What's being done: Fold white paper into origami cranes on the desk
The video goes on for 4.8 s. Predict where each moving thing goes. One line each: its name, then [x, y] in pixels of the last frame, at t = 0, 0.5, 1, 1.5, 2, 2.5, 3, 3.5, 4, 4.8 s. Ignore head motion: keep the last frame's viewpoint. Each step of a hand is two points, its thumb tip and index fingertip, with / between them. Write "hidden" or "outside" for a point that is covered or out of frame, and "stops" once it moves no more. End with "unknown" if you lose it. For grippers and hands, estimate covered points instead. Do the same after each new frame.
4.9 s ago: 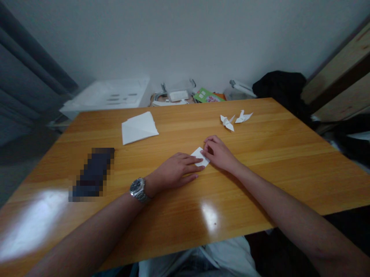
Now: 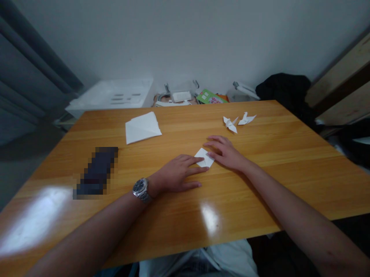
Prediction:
small folded white paper square: [204, 158] [202, 160] [201, 160] [199, 161] [197, 163] [197, 163] [197, 163] [200, 159] stops
left hand: [200, 186]/[209, 170] [201, 180]/[208, 168] [194, 167]/[196, 164] [195, 165]/[193, 165] [195, 161]/[192, 162] [195, 164]/[192, 163] [195, 163]/[197, 158] [197, 169]/[203, 163] [199, 171]/[203, 164] [201, 176]/[206, 163]
right hand: [208, 153]/[204, 145] [206, 159]/[202, 155] [204, 162]/[199, 157] [203, 164]/[196, 159] [200, 171]/[194, 160] [203, 169]/[195, 160] [202, 165]/[196, 160] [205, 158]/[198, 158] [207, 153]/[204, 152] [208, 152]/[208, 152]

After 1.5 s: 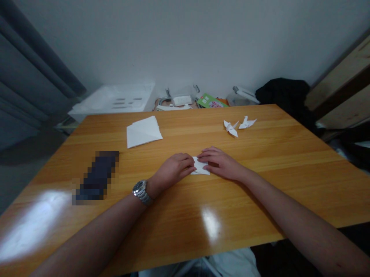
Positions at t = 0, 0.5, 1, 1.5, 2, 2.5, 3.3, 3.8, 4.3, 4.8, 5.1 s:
left hand: [196, 169]/[194, 169] [196, 166]/[193, 166] [196, 169]/[193, 168] [196, 168]/[197, 163] [198, 173]/[204, 167] [200, 175]/[204, 169] [202, 180]/[207, 168] [200, 175]/[206, 167] [199, 174]/[205, 167] [199, 176]/[206, 166] [198, 178]/[203, 171]
right hand: [204, 168]/[197, 163] [201, 175]/[194, 164] [204, 173]/[196, 164] [203, 169]/[197, 164] [206, 163]/[199, 162] [208, 157]/[205, 156] [209, 156]/[209, 156] [210, 154]/[210, 154] [210, 154]/[210, 155] [208, 165]/[206, 161] [208, 166]/[206, 165]

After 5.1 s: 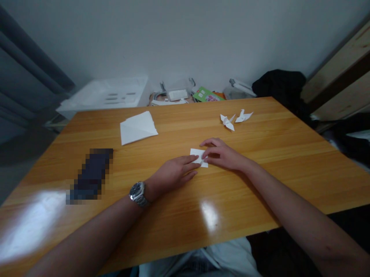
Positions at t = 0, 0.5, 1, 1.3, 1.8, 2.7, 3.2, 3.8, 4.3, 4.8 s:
right hand: [205, 160]/[202, 159] [204, 159]/[204, 159] [203, 157]/[202, 156] [203, 157]/[202, 155] [205, 150]/[207, 149] [207, 154]/[199, 152] [206, 155]/[199, 153] [205, 154]/[199, 152] [205, 154]/[198, 151] [206, 152]/[198, 149]

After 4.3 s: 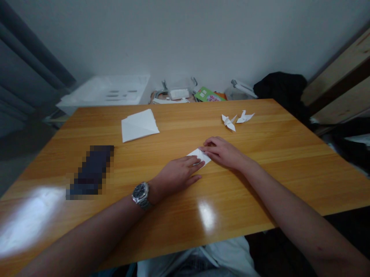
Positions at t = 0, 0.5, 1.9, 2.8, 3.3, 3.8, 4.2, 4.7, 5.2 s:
left hand: [200, 177]/[204, 164] [200, 177]/[204, 164] [200, 177]/[205, 164] [200, 176]/[204, 164] [198, 176]/[202, 162] [196, 171]/[201, 163] stops
right hand: [206, 153]/[198, 151] [206, 152]/[198, 148] [207, 151]/[199, 148] [203, 156]/[199, 149] [203, 157]/[198, 149] [204, 161]/[198, 148] [207, 163]/[199, 148] [209, 159]/[201, 156] [208, 153]/[200, 150]

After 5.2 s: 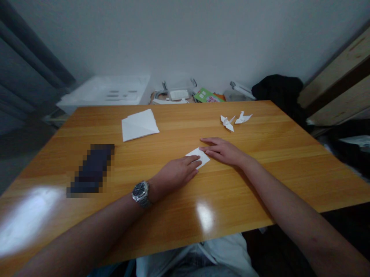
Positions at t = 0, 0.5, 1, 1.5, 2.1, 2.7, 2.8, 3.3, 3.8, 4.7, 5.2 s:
left hand: [197, 172]/[201, 162] [198, 174]/[204, 163] [198, 176]/[202, 163] [197, 174]/[200, 162] [198, 177]/[203, 164] [199, 177]/[203, 164] [199, 177]/[202, 164] [195, 176]/[201, 165] [190, 166]/[191, 157] [191, 163]/[190, 155] [191, 162]/[192, 156]
right hand: [207, 153]/[199, 149] [206, 153]/[198, 149] [202, 153]/[197, 149] [203, 161]/[198, 149] [206, 155]/[199, 154] [206, 152]/[198, 149] [205, 153]/[197, 149] [205, 153]/[197, 149] [206, 156]/[200, 154] [201, 160]/[196, 156] [195, 170]/[192, 160]

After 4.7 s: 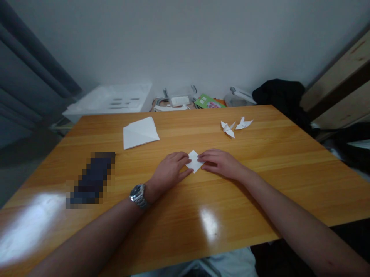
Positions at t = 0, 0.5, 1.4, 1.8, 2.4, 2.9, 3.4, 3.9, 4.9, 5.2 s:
left hand: [192, 170]/[192, 162] [192, 170]/[193, 163] [194, 171]/[194, 164] [191, 164]/[191, 164] [194, 171]/[197, 161] [193, 172]/[194, 162] [193, 172]/[193, 160] [192, 173]/[194, 162] [194, 171]/[196, 163] [197, 177]/[201, 166]
right hand: [203, 167]/[197, 163] [196, 178]/[194, 167] [200, 168]/[197, 168] [200, 164]/[198, 164] [203, 159]/[200, 155] [202, 162]/[197, 161] [202, 165]/[196, 161] [202, 164]/[197, 163] [201, 163]/[198, 163] [203, 160]/[200, 160]

